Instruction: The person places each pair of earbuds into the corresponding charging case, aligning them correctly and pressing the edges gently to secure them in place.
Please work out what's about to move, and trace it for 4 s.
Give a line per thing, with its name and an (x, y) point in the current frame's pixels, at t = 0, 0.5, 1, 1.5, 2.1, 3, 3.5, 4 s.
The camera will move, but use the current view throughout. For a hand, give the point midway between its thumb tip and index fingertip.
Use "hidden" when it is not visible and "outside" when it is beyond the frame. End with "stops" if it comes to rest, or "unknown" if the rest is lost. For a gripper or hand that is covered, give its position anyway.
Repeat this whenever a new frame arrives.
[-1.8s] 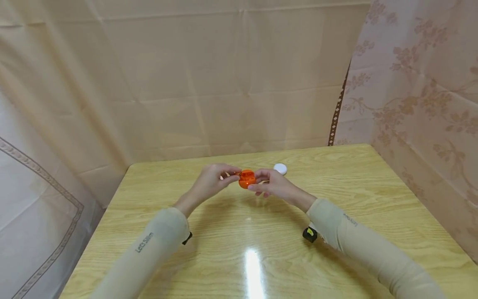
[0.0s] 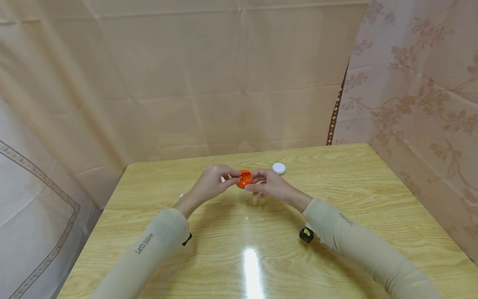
left hand: (241, 179) (240, 180) (240, 180) (239, 181) (220, 182) (210, 186) (207, 190) (208, 190)

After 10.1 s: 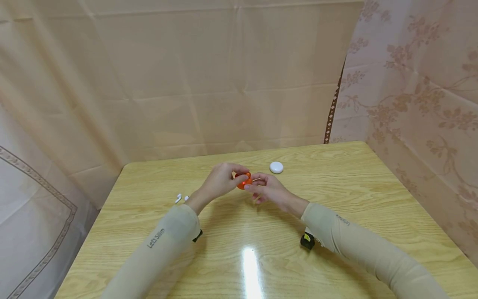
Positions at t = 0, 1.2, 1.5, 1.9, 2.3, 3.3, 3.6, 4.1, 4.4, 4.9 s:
right hand: (247, 184) (247, 185) (246, 184) (246, 185) (246, 184) (249, 180) (249, 179) (247, 179) (247, 176) (248, 171)

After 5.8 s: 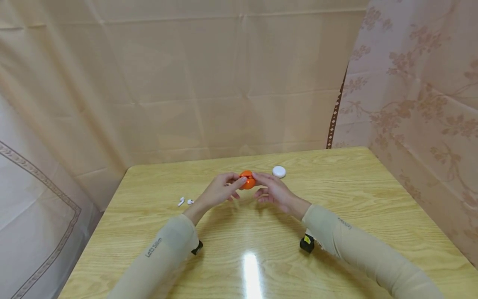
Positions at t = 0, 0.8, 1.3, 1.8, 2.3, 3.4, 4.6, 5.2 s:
orange earbud charging case: (247, 180) (247, 180) (247, 178) (250, 176) (253, 176) (257, 178) stops
left hand: (247, 182) (246, 181) (248, 180) (250, 177) (253, 176) (255, 178) (256, 175) (257, 175)
right hand: (251, 176) (251, 177) (252, 175) (255, 173) (258, 174) (260, 175) stops

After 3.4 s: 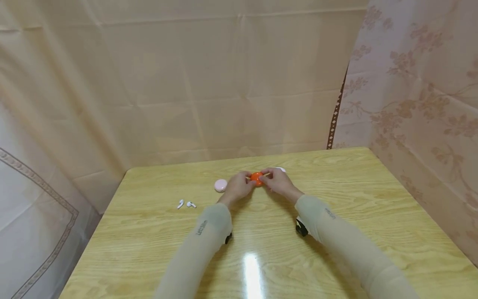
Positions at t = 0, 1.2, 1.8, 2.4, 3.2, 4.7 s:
left hand: (255, 180) (257, 176) (257, 176) (258, 172) (278, 174) (279, 184)
right hand: (261, 176) (263, 176) (263, 175) (272, 171) (287, 167) (285, 174)

